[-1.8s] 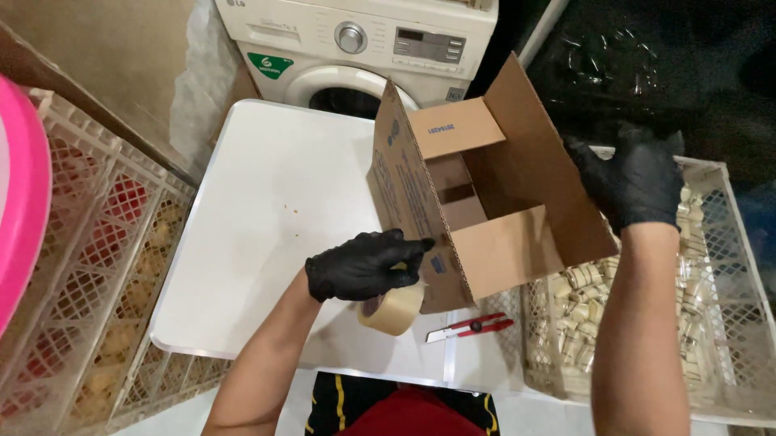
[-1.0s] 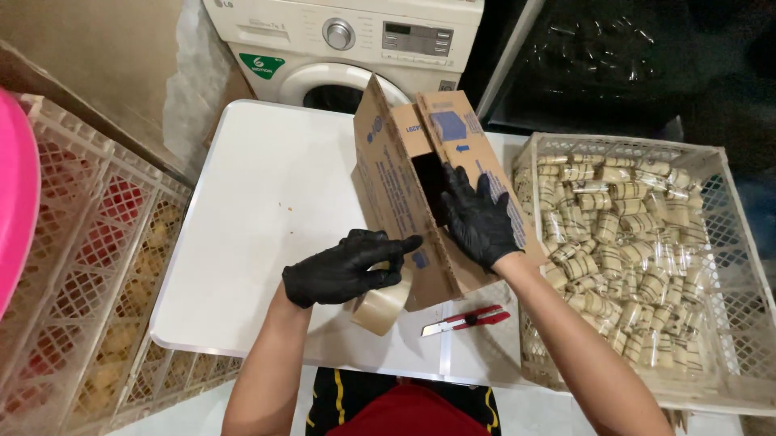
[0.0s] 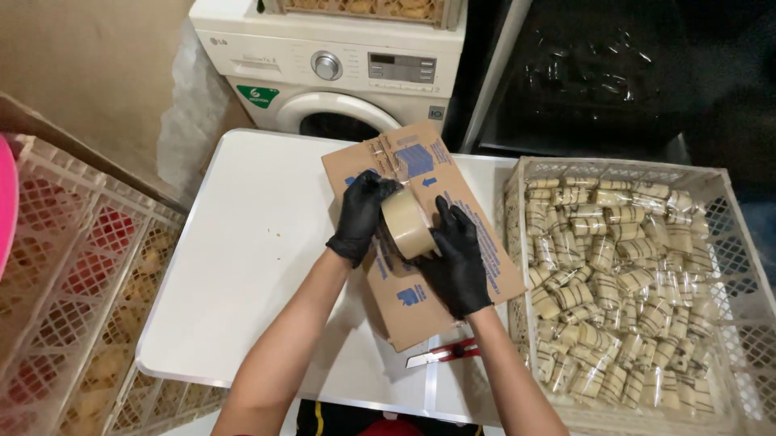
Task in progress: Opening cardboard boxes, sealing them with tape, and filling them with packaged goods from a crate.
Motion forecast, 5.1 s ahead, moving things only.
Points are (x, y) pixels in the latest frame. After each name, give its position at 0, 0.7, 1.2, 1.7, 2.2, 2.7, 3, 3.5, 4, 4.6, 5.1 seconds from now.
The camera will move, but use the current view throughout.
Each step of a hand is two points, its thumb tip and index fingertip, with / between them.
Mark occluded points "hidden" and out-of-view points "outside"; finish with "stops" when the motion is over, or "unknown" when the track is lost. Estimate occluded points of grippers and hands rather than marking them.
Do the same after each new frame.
brown cardboard box with blue print: (422, 236) (426, 238) (424, 231) (423, 233) (421, 245) (427, 235) (424, 237) (408, 249) (373, 233) stops
roll of clear packing tape: (407, 224) (426, 224) (426, 222) (423, 219) (424, 219) (425, 218) (424, 217) (462, 313) (432, 305) (438, 341) (434, 341)
left hand: (394, 182)/(386, 180) (363, 118)/(360, 112) (362, 118)/(360, 112) (357, 122)/(358, 115) (361, 157)/(357, 146) (415, 113)/(402, 137) (440, 122)/(436, 123) (451, 156)/(447, 152) (438, 230)/(441, 218) stops
right hand: (417, 255)/(428, 223) (415, 261)/(437, 236) (415, 255)/(442, 232) (415, 255)/(438, 232) (417, 253)/(436, 238) (416, 252)/(436, 230) (417, 249)/(437, 228) (459, 343)/(474, 304) (422, 321)/(433, 313) (433, 339)/(432, 335) (429, 331)/(440, 350)

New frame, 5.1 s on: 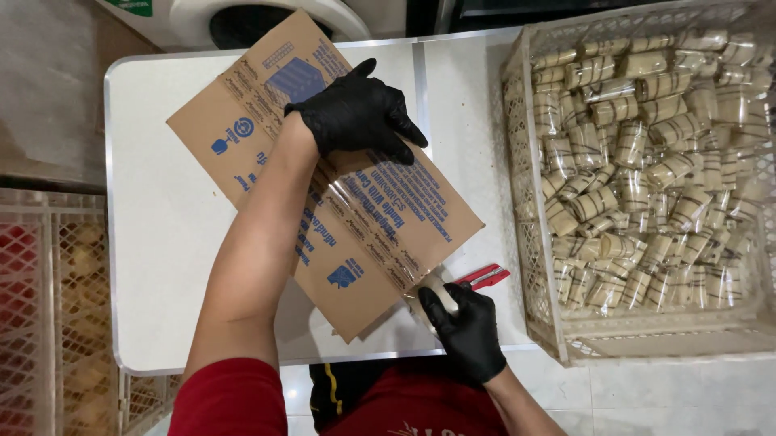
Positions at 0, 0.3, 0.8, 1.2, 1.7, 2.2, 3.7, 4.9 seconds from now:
brown cardboard box with blue print: (330, 179) (331, 194) (331, 194) (333, 198) (325, 207) (293, 158) (287, 124) (287, 124)
roll of clear packing tape: (433, 302) (431, 300) (430, 296) (434, 288) (406, 281) (363, 292) (373, 282) (368, 292)
red utility knife: (479, 280) (479, 280) (479, 280) (479, 280) (479, 280) (479, 280) (455, 294) (391, 234)
left hand: (410, 163)/(420, 145) (420, 160)/(422, 138) (350, 180)/(343, 124) (341, 142)/(285, 81) (417, 348)/(409, 297) (341, 246)/(336, 208) (371, 268)/(353, 251) (366, 277)/(353, 259)
right hand: (425, 292)/(441, 311) (424, 285)/(437, 305) (414, 284)/(434, 276) (419, 280)/(434, 275) (391, 269)/(403, 260) (330, 279)/(356, 269) (465, 292)/(462, 275) (394, 243)/(376, 233)

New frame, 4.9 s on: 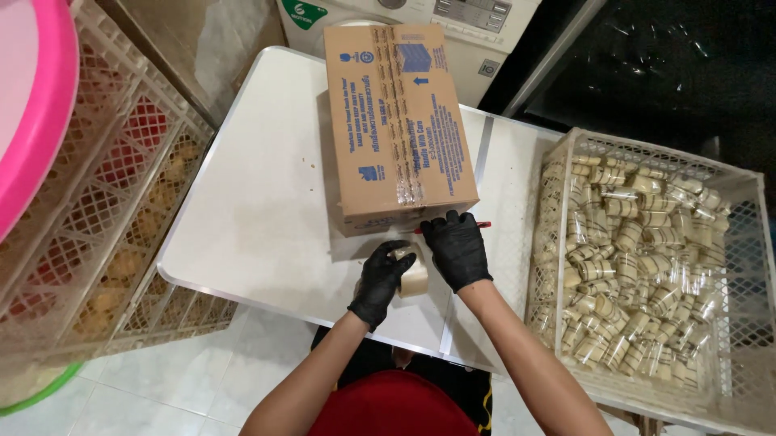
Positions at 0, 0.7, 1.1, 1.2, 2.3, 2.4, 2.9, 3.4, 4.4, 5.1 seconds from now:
roll of clear packing tape: (410, 270) (401, 149) (403, 153) (404, 154) (421, 219) (421, 270) (414, 305) (411, 289) (408, 293) (399, 322)
red utility knife: (449, 226) (460, 263) stops
left hand: (416, 256)/(406, 242) (388, 116)/(390, 110) (391, 120)/(395, 115) (392, 121)/(396, 117) (432, 204)/(422, 175) (437, 254)/(423, 224) (422, 317)/(417, 289) (403, 307)/(406, 286) (403, 320)/(405, 287) (404, 334)/(399, 287)
right hand: (439, 242)/(428, 229) (417, 218)/(426, 232) (397, 225)/(420, 236) (391, 225)/(413, 238) (462, 228)/(466, 227) (475, 257)/(517, 221) (427, 296)/(429, 285) (413, 314)/(415, 312) (431, 314)/(430, 306) (415, 315)/(421, 291)

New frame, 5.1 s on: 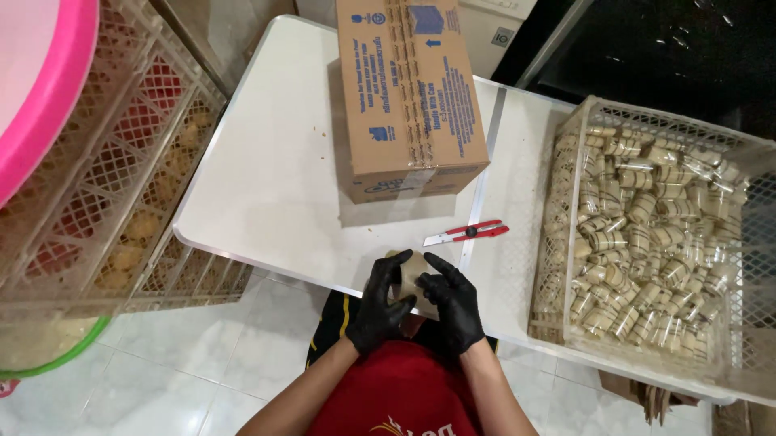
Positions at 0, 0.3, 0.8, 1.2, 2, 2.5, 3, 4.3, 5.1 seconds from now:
roll of clear packing tape: (410, 279) (376, 240) (390, 243) (390, 243) (390, 243) (390, 243) (390, 243) (326, 220) (266, 207)
red utility knife: (468, 233) (468, 233) (468, 233) (468, 233) (468, 233) (468, 233) (468, 233) (464, 234) (527, 233)
left hand: (414, 293)/(410, 246) (403, 259)/(400, 227) (451, 293)/(449, 293) (446, 307)/(435, 317) (382, 270)/(394, 200) (371, 234)/(374, 193) (411, 259)/(412, 252) (350, 246)/(329, 190) (400, 171)/(425, 130)
right hand: (425, 277)/(432, 255) (458, 257)/(435, 252) (491, 305)/(463, 251) (469, 327)/(482, 258) (432, 287)/(451, 267) (396, 319)/(396, 301) (414, 336)/(422, 333) (479, 216)/(487, 213) (517, 238)/(519, 227)

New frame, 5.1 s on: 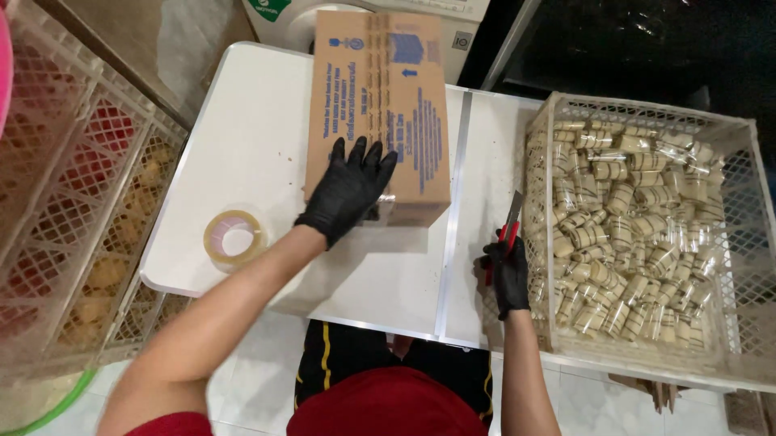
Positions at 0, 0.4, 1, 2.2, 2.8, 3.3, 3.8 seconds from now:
brown cardboard box with blue print: (378, 116) (399, 172) (410, 165) (412, 155) (412, 153) (412, 155) (406, 156)
red utility knife: (507, 236) (517, 246) (463, 254) (423, 237) (421, 231) (422, 240) (419, 239)
left hand: (366, 189)/(385, 147) (319, 157)/(321, 123) (428, 115)/(411, 87) (428, 108)/(410, 79) stops
right hand: (496, 244)/(497, 232) (502, 237)/(501, 240) (462, 261)/(463, 247) (416, 244)/(422, 237) (418, 238)/(424, 234) (417, 244)/(422, 245) (417, 246)/(419, 249)

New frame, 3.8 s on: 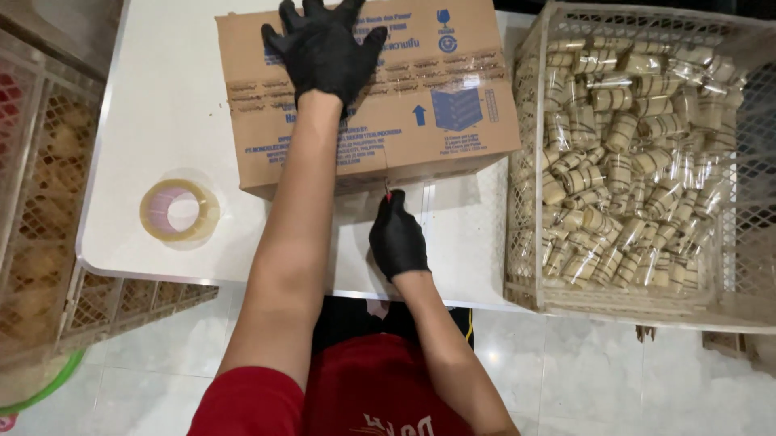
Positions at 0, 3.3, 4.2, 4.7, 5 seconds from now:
brown cardboard box with blue print: (367, 97) (369, 69) (371, 64) (360, 88) (353, 104)
red utility knife: (389, 196) (388, 178) (383, 179) (388, 205) (387, 199)
left hand: (381, 34)/outside (404, 1)/outside outside (405, 46)/outside (378, 35)/outside
right hand: (387, 206)/(390, 209) (384, 185)/(390, 184) (387, 198)/(386, 192) (390, 213)/(392, 220) (383, 208)/(389, 205)

